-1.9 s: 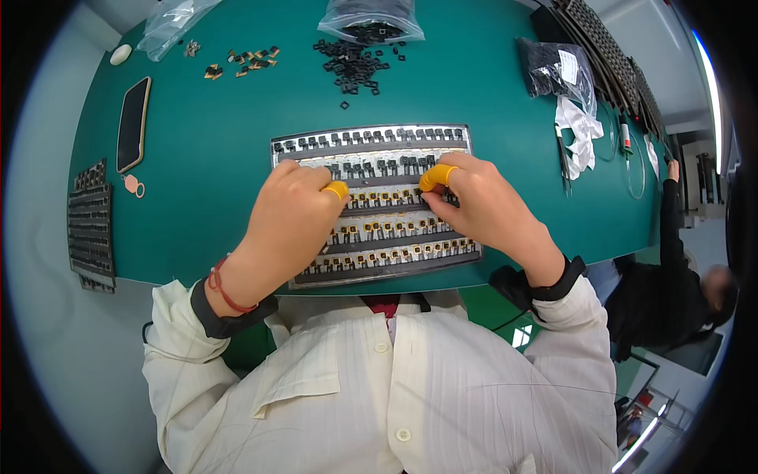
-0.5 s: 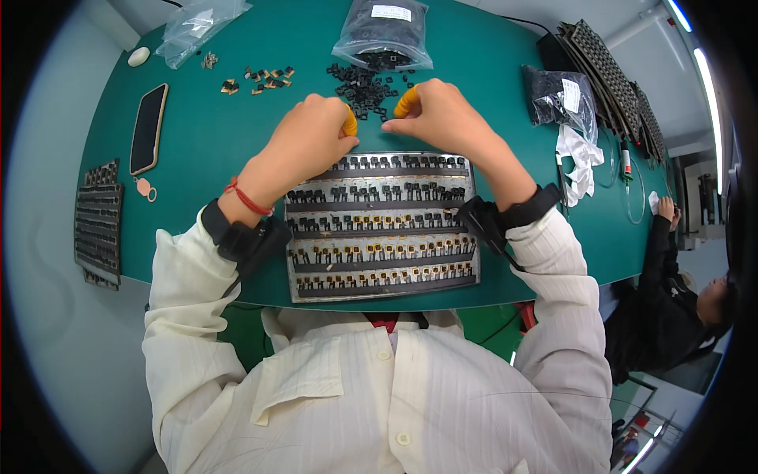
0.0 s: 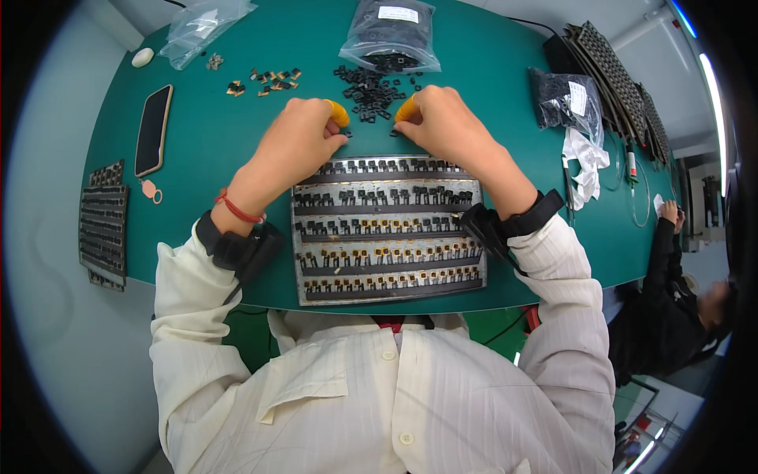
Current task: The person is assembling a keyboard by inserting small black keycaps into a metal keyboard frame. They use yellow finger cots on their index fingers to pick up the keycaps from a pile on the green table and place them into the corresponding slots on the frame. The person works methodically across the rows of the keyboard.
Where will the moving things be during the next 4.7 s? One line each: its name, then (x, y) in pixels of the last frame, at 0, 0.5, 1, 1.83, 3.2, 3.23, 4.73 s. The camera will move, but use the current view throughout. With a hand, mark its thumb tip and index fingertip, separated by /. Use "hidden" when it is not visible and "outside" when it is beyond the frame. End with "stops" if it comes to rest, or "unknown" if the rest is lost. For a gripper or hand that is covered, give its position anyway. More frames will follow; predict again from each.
small black square cap: (394, 133) (393, 133) (392, 134) (415, 225) hidden hidden hidden
left hand: (342, 134)/(338, 122) (347, 136)/(340, 126) (363, 187)/(357, 177) (373, 250)/(344, 247) (341, 141)/(336, 132) (341, 141)/(336, 133) (362, 175)/(348, 162)
right hand: (403, 126)/(404, 120) (394, 134)/(404, 128) (401, 133)/(401, 128) (419, 228)/(431, 226) (409, 122)/(410, 112) (408, 124)/(409, 114) (400, 249)/(427, 253)

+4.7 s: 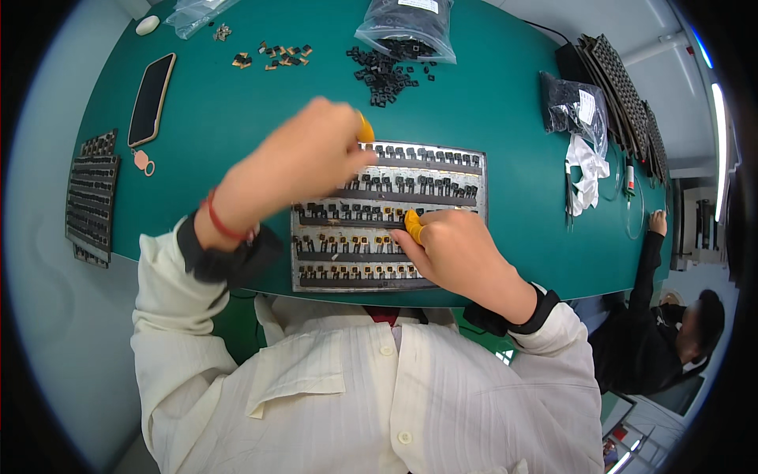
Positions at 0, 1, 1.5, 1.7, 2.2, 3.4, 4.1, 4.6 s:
small black square cap: hidden (382, 122) (382, 123) (382, 123) (405, 214) hidden hidden hidden
left hand: (369, 160)/(354, 145) (355, 126)/(347, 113) (331, 104)/(326, 97) (337, 114)/(334, 103) (343, 110)/(338, 102) (400, 245)/(365, 241) (362, 96)/(352, 87) (331, 143)/(325, 132)
right hand: (400, 239)/(427, 245) (386, 123)/(395, 116) (393, 123)/(397, 116) (390, 122)/(395, 117) (415, 215)/(418, 209) (388, 111)/(396, 105) (416, 117)/(413, 108) (386, 123)/(390, 114)

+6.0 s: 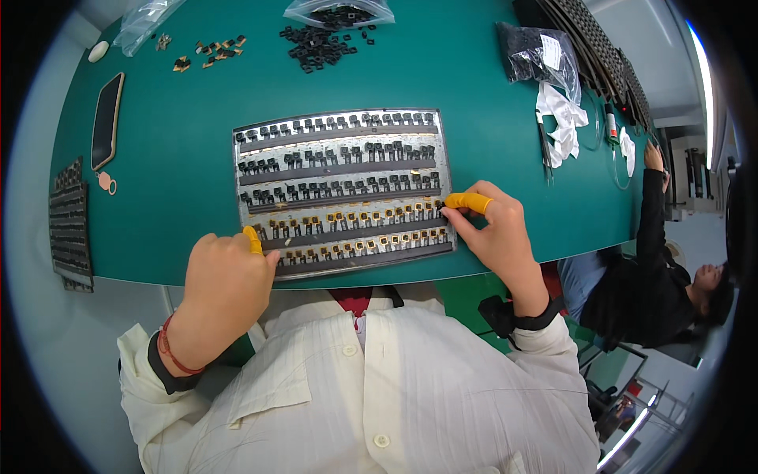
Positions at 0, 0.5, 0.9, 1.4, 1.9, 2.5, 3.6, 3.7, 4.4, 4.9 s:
small black square cap: hidden hidden hidden hidden (329, 89) (337, 90) (439, 204) (436, 203) (431, 209) hidden
left hand: (275, 259)/(248, 272) (278, 86)/(272, 73) (306, 78)/(302, 68) (276, 98)/(270, 86) (291, 90)/(281, 86) (274, 145)/(266, 135) (274, 254)/(237, 264) (274, 258)/(235, 270) (288, 61)/(280, 68) (316, 95)/(307, 82)
right hand: (448, 214)/(453, 203) (437, 228)/(467, 238) (397, 115)/(402, 106) (323, 84)/(334, 75) (338, 89)/(342, 80) (338, 91)/(344, 79) (448, 213)/(452, 202) (445, 210)/(448, 199) (445, 216)/(465, 209) (415, 108)/(415, 97)

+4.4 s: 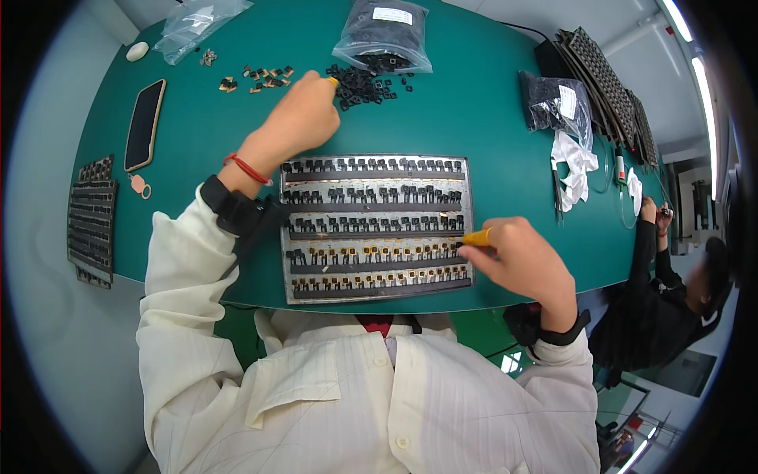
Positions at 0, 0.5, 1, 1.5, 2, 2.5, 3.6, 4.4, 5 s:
small black square cap: hidden (359, 133) (343, 134) (348, 132) hidden hidden hidden hidden hidden
small black square cap: hidden hidden hidden hidden (398, 137) (444, 212) (444, 246) hidden hidden
left hand: (330, 97)/(321, 102) (355, 133)/(347, 120) (322, 123)/(320, 112) (342, 130)/(334, 122) (319, 210)/(315, 198) (314, 262)/(299, 257) (362, 134)/(352, 123) (323, 133)/(316, 125) (324, 229)/(320, 218)
right hand: (466, 253)/(483, 248) (446, 155)/(446, 144) (389, 136)/(392, 129) (423, 136)/(423, 126) (404, 139)/(410, 132) (452, 217)/(456, 205) (453, 255)/(470, 255) (408, 129)/(408, 122) (394, 138)/(399, 131)

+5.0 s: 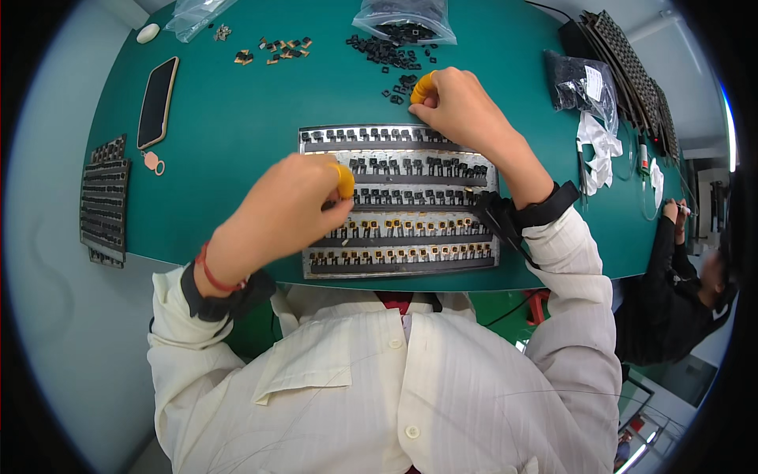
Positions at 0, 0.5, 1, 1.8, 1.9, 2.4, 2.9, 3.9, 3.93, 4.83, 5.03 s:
small black square cap: (411, 105) (468, 223) (462, 221) hidden hidden hidden hidden hidden hidden hidden hidden
small black square cap: hidden hidden hidden hidden hidden hidden (412, 109) (455, 224) (456, 224) hidden hidden
left hand: (344, 201)/(340, 190) (343, 237)/(327, 232) (347, 248)/(307, 253) (381, 101)/(377, 92) (376, 101)/(373, 94) (379, 105)/(375, 92) (378, 115)/(371, 103) (355, 237)/(335, 241) (357, 241)/(335, 245) (379, 91)/(372, 77) (382, 92)/(371, 81)
right hand: (418, 109)/(422, 103) (477, 227)/(480, 216) (472, 226)/(479, 222) (462, 147)/(470, 141) (443, 114)/(445, 103) (422, 108)/(419, 101) (420, 110)/(420, 103) (466, 231)/(468, 222) (466, 230)/(469, 222) (459, 221)/(479, 223) (432, 126)/(441, 121)

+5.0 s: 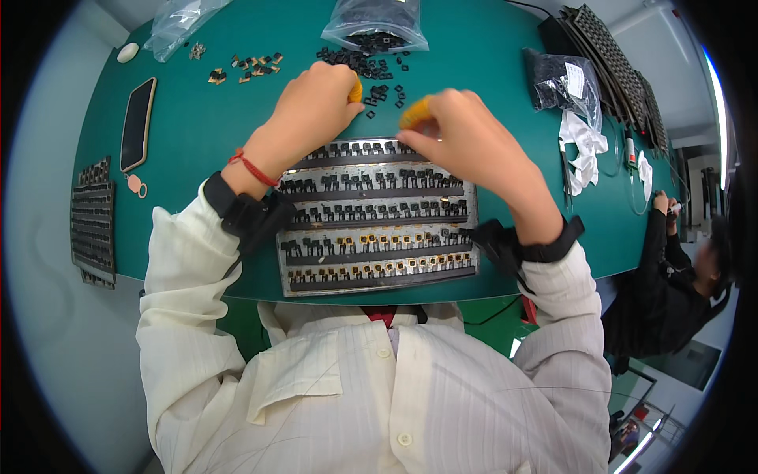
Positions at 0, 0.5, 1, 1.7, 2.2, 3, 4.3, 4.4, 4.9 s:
small black square cap: hidden hidden hidden (418, 188) (423, 236) hidden hidden hidden hidden
small black square cap: hidden hidden hidden hidden hidden hidden (373, 123) (376, 127) (416, 239)
left hand: (355, 104)/(344, 93) (320, 122)/(313, 113) (321, 140)/(313, 132) (343, 254)/(330, 244) (355, 280)/(323, 276) (361, 117)/(349, 108) (344, 227)/(341, 216) (344, 236)/(341, 225) (364, 273)/(337, 272)
right hand: (405, 137)/(414, 131) (385, 114)/(388, 105) (381, 115)/(394, 111) (428, 185)/(431, 177) (432, 246)/(440, 241) (415, 130)/(421, 122) (381, 126)/(386, 118) (383, 130)/(387, 121) (425, 245)/(436, 238)

